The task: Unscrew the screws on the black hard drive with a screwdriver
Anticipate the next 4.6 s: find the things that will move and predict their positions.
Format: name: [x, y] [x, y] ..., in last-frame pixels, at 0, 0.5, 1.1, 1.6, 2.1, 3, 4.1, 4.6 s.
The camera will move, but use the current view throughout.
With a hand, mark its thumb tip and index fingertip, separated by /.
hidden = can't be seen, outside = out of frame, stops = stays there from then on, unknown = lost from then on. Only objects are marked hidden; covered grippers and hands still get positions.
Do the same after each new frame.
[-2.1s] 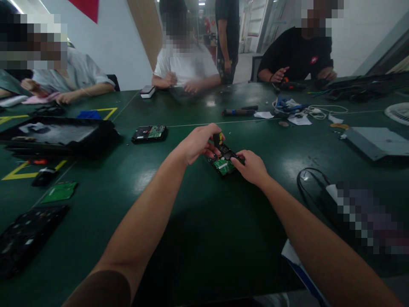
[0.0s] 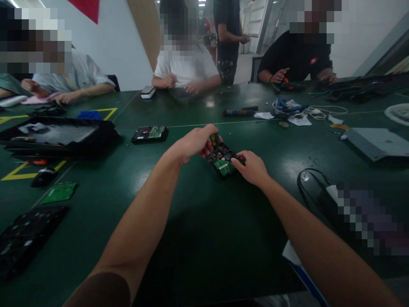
yellow and black screwdriver: [214, 139] [216, 138] [216, 139] [215, 139] [216, 140] [218, 139] [219, 140] [222, 142]
left hand: [218, 129]/[221, 142] [221, 128]/[223, 138] [221, 130]/[226, 139] [219, 127]/[223, 134] [221, 129]/[219, 130] [225, 120]/[222, 131] [230, 127]/[222, 132] [229, 129]/[227, 132]

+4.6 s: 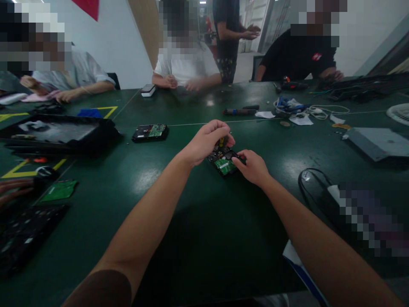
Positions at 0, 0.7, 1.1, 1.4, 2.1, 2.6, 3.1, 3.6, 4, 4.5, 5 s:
left hand: [230, 128]/[229, 131] [225, 125]/[224, 127] [227, 126]/[224, 131] [223, 124]/[222, 126] [221, 123]/[224, 129] [231, 129]/[235, 137] [228, 126]/[234, 131] [225, 125]/[231, 131] [229, 125]/[233, 130] [229, 127]/[233, 131] [232, 128]/[237, 133]

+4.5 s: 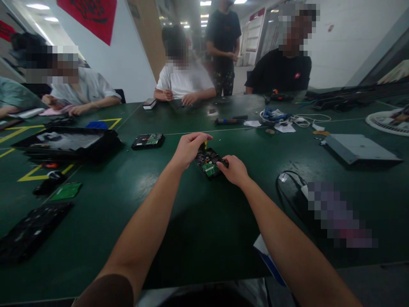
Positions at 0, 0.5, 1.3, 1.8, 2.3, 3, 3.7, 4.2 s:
left hand: [207, 135]/[213, 138] [210, 136]/[215, 140] [210, 136]/[207, 140] [207, 137]/[209, 141] [207, 136]/[211, 141] [202, 134]/[203, 138] stops

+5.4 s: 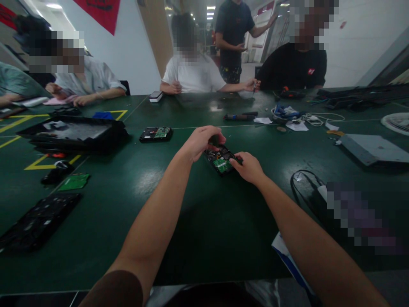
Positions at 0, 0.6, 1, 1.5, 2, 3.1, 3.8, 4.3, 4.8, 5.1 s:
left hand: [222, 128]/[222, 134] [219, 126]/[222, 131] [222, 125]/[222, 132] [222, 127]/[225, 136] [224, 121]/[220, 135] [215, 115]/[217, 131] [217, 119]/[216, 132] [220, 121]/[218, 130] [221, 124]/[220, 127] [218, 120]/[220, 127]

